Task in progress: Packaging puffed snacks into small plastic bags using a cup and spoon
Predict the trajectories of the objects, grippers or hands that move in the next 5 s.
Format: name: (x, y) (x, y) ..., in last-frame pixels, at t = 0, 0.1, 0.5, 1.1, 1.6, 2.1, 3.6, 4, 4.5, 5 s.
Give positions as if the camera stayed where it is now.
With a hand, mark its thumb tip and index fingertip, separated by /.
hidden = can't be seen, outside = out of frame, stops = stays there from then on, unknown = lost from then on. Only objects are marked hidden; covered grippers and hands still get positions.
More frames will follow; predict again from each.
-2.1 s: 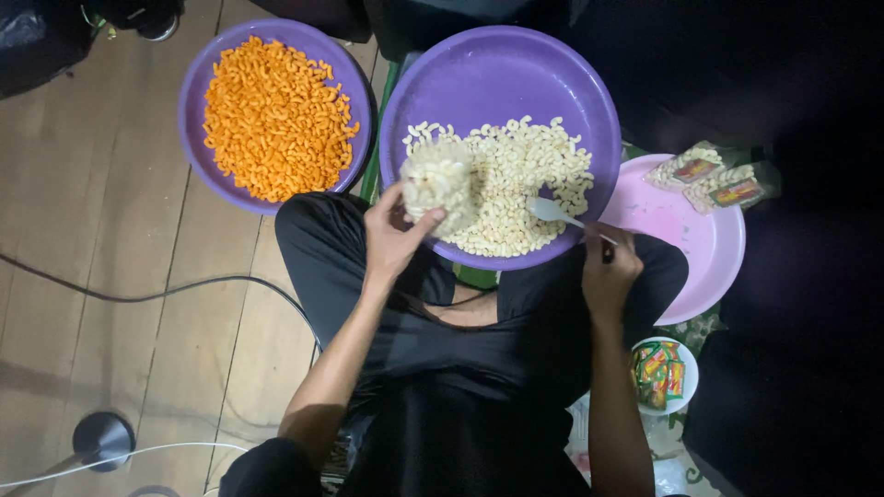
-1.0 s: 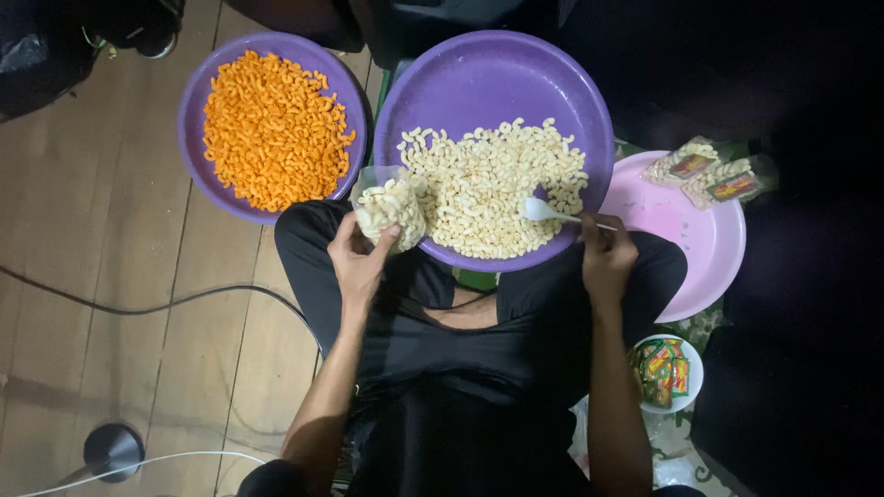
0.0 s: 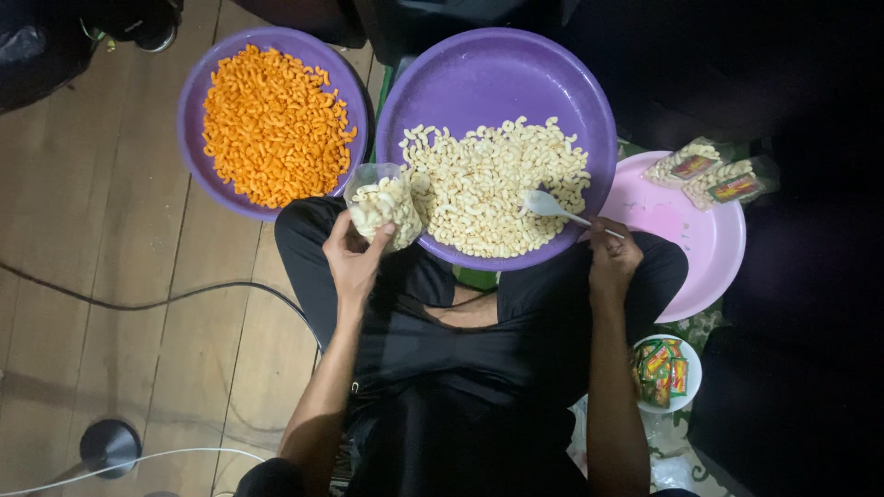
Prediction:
clear plastic bag of white puffs: (383, 208) (386, 210) (465, 237) (484, 255) (424, 218) (378, 224) (405, 209) (464, 226) (489, 234) (481, 228)
white plastic spoon: (566, 214) (570, 214) (591, 220) (521, 259) (586, 213) (555, 230) (556, 233) (596, 221) (548, 239) (614, 208)
left hand: (392, 224)/(374, 207) (397, 228)/(377, 208) (464, 263)/(450, 225) (487, 276)/(478, 224) (431, 245)/(403, 206) (390, 242)/(358, 214) (412, 232)/(385, 205) (463, 251)/(445, 217) (478, 247)/(474, 221) (472, 248)/(462, 209)
right hand: (595, 224)/(593, 221) (600, 227)/(597, 223) (632, 228)/(630, 229) (553, 293)/(547, 281) (621, 239)/(614, 236) (582, 237)/(581, 235) (587, 236)/(583, 236) (639, 226)/(634, 230) (578, 272)/(573, 276) (648, 236)/(640, 233)

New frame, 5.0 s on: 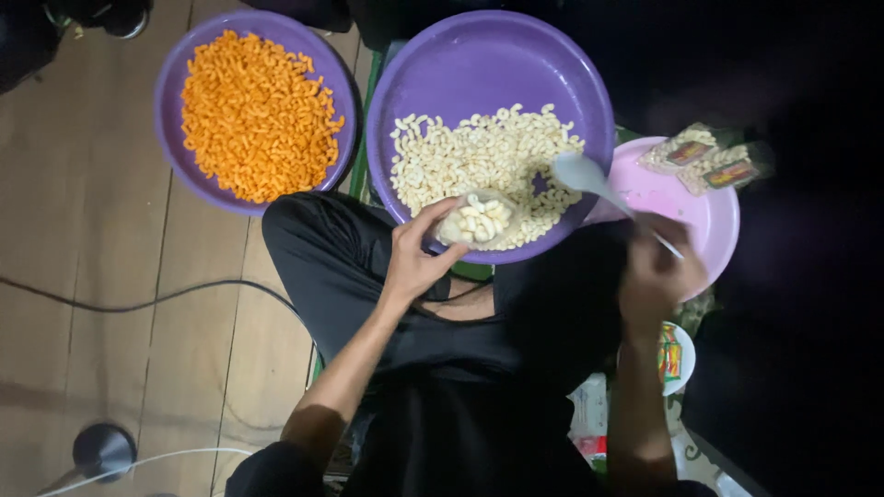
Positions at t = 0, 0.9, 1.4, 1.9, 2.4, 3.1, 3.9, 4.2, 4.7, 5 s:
clear plastic bag of white puffs: (478, 221) (515, 258) (517, 191) (513, 158) (504, 169) (488, 218) (481, 231) stops
white plastic spoon: (612, 197) (563, 204) stops
left hand: (469, 242)/(457, 202) (505, 289)/(500, 237) (512, 190)/(498, 152) (517, 135)/(512, 94) (511, 149)/(507, 117) (477, 195)/(479, 185) (475, 211)/(467, 177) (477, 208)/(467, 184) (469, 207)/(468, 181) (487, 210)/(474, 189)
right hand: (647, 226)/(639, 223) (517, 283)/(533, 245) (525, 212)/(539, 162) (558, 122)/(547, 107) (540, 134)/(530, 123) (488, 192)/(490, 183) (481, 193)/(483, 199) (482, 195)/(484, 199) (477, 199)/(482, 198) (497, 194)/(494, 197)

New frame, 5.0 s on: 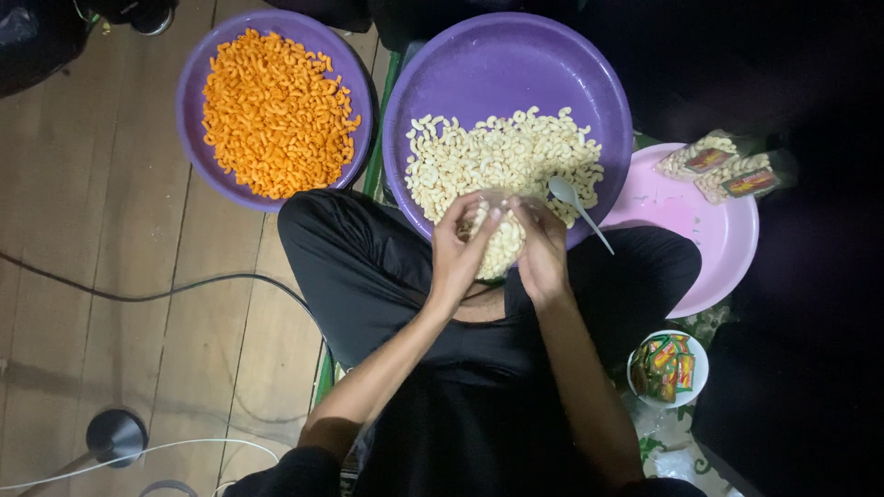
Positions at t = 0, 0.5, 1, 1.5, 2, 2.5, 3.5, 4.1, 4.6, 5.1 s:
clear plastic bag of white puffs: (497, 236) (476, 237) (471, 254) (460, 244) (462, 258) (497, 247) (611, 260) (656, 300) (672, 288) (696, 303)
left hand: (502, 211)/(489, 191) (483, 261)/(466, 241) (479, 276)/(466, 236) (469, 267)/(453, 235) (472, 282)/(461, 249) (516, 276)/(511, 215) (610, 306)/(597, 264) (650, 331)/(669, 275) (665, 317)/(668, 278) (689, 329)/(688, 298)
right hand: (511, 195)/(509, 199) (570, 201)/(563, 201) (513, 242)/(511, 237) (537, 223)/(536, 221) (512, 267)/(509, 262) (532, 254)/(535, 250) (596, 295)/(613, 266) (648, 330)/(668, 303) (730, 346)/(738, 323) (651, 361)/(671, 361)

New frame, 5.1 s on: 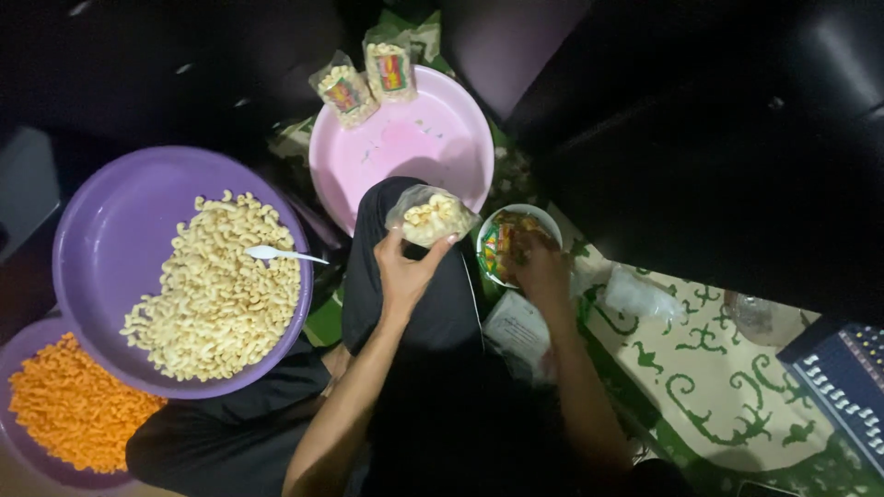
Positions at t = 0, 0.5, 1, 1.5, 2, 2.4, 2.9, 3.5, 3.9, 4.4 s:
clear plastic bag of white puffs: (432, 218) (395, 228) (355, 238) (306, 287) (233, 369) (199, 387) (232, 379) (183, 432) (206, 447) (215, 468)
green and orange seasoning sachet: hidden hidden (486, 253) (331, 253) (165, 364) (116, 432) (157, 430) (131, 463) (176, 462) (214, 453)
left hand: (452, 239)/(422, 222) (418, 248)/(388, 231) (385, 256)/(349, 237) (330, 311)/(295, 289) (261, 394)/(215, 375) (233, 410)/(186, 387) (257, 401)/(220, 378) (242, 419)/(203, 398) (247, 436)/(215, 418) (227, 480)/(159, 472)
right hand: (503, 257)/(521, 237) (507, 255)/(508, 248) (503, 257)/(498, 252) (360, 231)/(361, 205) (165, 341)/(152, 318) (103, 407)/(71, 408) (141, 414)/(113, 416) (143, 457)/(92, 454) (179, 455)/(156, 457) (214, 445)/(192, 443)

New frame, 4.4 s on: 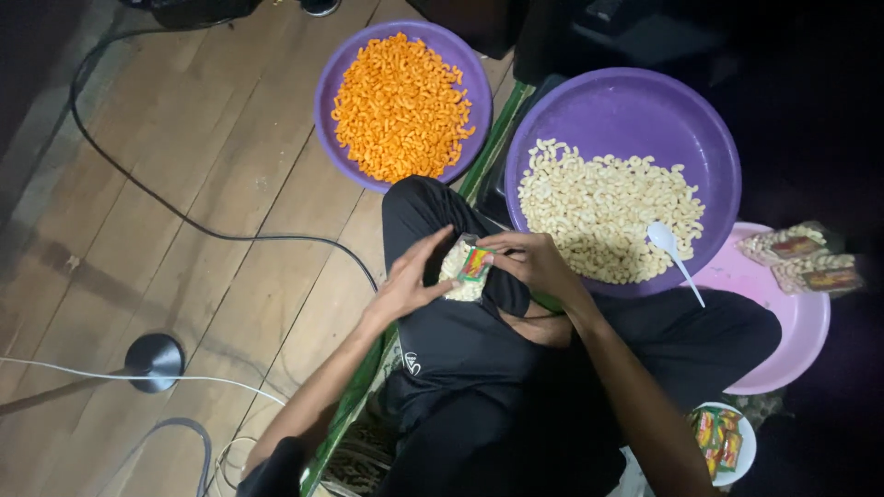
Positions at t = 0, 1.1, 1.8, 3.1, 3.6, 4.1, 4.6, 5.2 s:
clear plastic bag of white puffs: (466, 269) (460, 274) (460, 275) (469, 255) (493, 256) (521, 257) (584, 259) (748, 313)
green and orange seasoning sachet: (475, 262) (467, 268) (467, 274) hidden hidden (528, 272) hidden hidden
left hand: (459, 284)/(452, 225) (455, 257)/(451, 262) (455, 260)/(451, 262) (445, 261)/(441, 264) (458, 266)/(438, 193) (518, 286)/(516, 239) (575, 284)/(580, 245) (735, 328)/(756, 282)
right hand: (484, 259)/(478, 240) (477, 259)/(470, 253) (479, 275)/(472, 256) (501, 263)/(498, 279) (529, 271)/(508, 254) (566, 265)/(558, 252) (590, 302)/(610, 233) (722, 338)/(746, 321)

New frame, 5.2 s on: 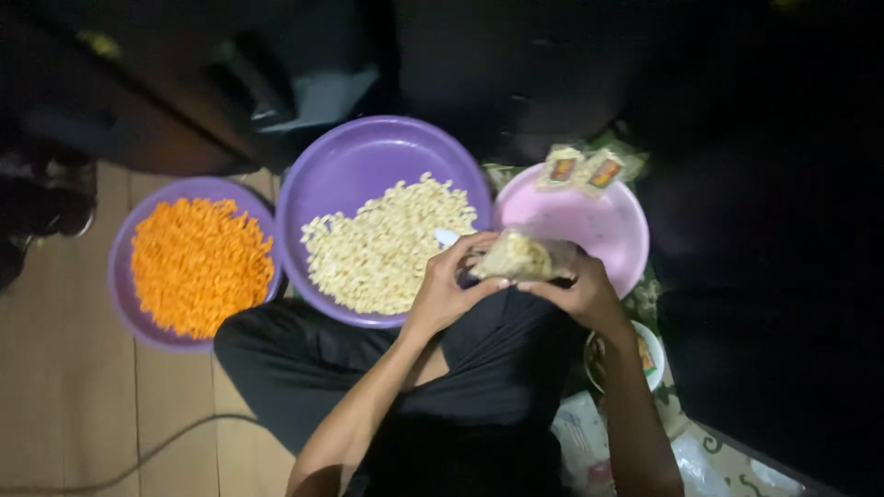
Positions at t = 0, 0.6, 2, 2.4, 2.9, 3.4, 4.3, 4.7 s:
clear plastic bag of white puffs: (518, 258) (581, 191) (574, 177) (581, 171) (581, 167) (586, 165) (605, 204) (605, 204)
green and orange seasoning sachet: hidden (585, 199) hidden hidden hidden hidden hidden (627, 210)
left hand: (508, 283)/(497, 234) (569, 202)/(565, 174) (554, 197)/(549, 181) (566, 187)/(557, 178) (569, 185)/(567, 177) (571, 183)/(559, 170) (586, 318)/(597, 279) (617, 318)/(632, 313)
right hand: (521, 288)/(531, 259) (587, 217)/(597, 192) (591, 185)/(603, 173) (585, 183)/(602, 178) (586, 181)/(599, 174) (591, 182)/(608, 174) (543, 300)/(544, 286) (637, 356)/(617, 358)

